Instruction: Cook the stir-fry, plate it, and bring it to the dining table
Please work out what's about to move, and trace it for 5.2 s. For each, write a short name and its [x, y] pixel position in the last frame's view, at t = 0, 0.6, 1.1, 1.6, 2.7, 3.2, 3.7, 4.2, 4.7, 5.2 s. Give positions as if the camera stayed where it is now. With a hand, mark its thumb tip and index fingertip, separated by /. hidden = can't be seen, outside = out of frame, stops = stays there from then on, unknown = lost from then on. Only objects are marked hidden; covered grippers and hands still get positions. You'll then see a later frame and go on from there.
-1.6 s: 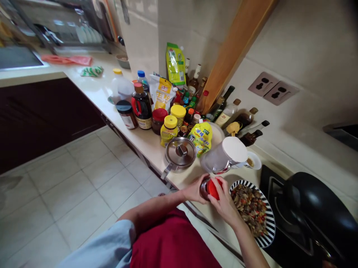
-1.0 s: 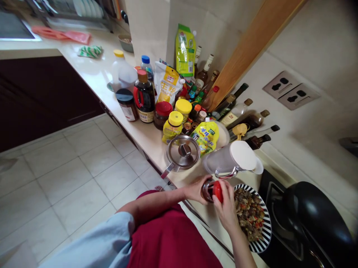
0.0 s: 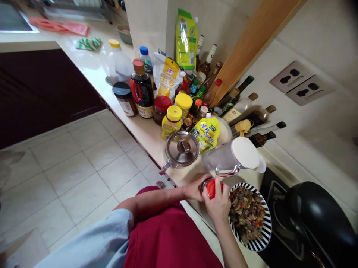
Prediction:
small glass sauce jar: [205, 188] [206, 190] [210, 194] [213, 195] [218, 199] [214, 199] [215, 197] [205, 192] stops
red jar lid: [213, 188] [214, 194] [231, 199] [234, 200] [232, 215] [234, 211] [230, 205] [214, 195] stops
left hand: [209, 203]/[213, 179] [204, 210]/[211, 176] [206, 215]/[212, 177] [210, 221]/[221, 182] [224, 189]/[225, 195] [222, 192]/[220, 197] [218, 205]/[222, 185] [204, 207]/[211, 182] stops
right hand: [206, 187]/[216, 175] [207, 195]/[218, 182] [224, 201]/[238, 189] [230, 203]/[239, 190] [229, 217]/[236, 203] [228, 212]/[237, 201] [224, 207]/[234, 193] [209, 199]/[212, 183] [208, 198]/[212, 182] [206, 195]/[212, 181]

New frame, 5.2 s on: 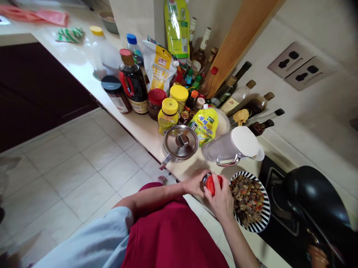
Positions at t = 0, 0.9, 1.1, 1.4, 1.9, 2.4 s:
red jar lid: [214, 184] [214, 184] [215, 185] [215, 185] [214, 187] [218, 190]
left hand: [208, 196]/[212, 174] [207, 198]/[210, 169] [206, 197]/[209, 168] [206, 197]/[211, 168] [203, 200]/[206, 169] [203, 190]/[212, 170]
right hand: [207, 186]/[212, 172] [205, 186]/[223, 170] [205, 190]/[225, 173] [205, 188]/[222, 173] [206, 196]/[233, 188] [207, 191]/[233, 187]

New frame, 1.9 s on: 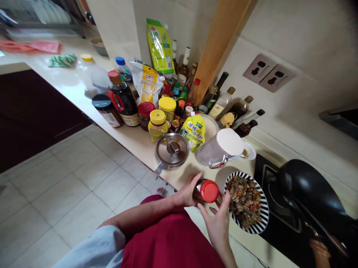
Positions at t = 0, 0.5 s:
left hand: [201, 206]/[200, 173] [199, 195]/[206, 174]

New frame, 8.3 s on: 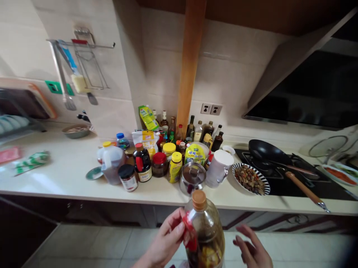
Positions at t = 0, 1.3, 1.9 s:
large cooking oil bottle with red handle: [204, 235] [221, 180] [222, 166]
clear pitcher with white lid: [219, 167] [233, 168] [238, 168]
left hand: [182, 223]/[183, 226] [214, 184]/[214, 188] [223, 168]/[222, 171]

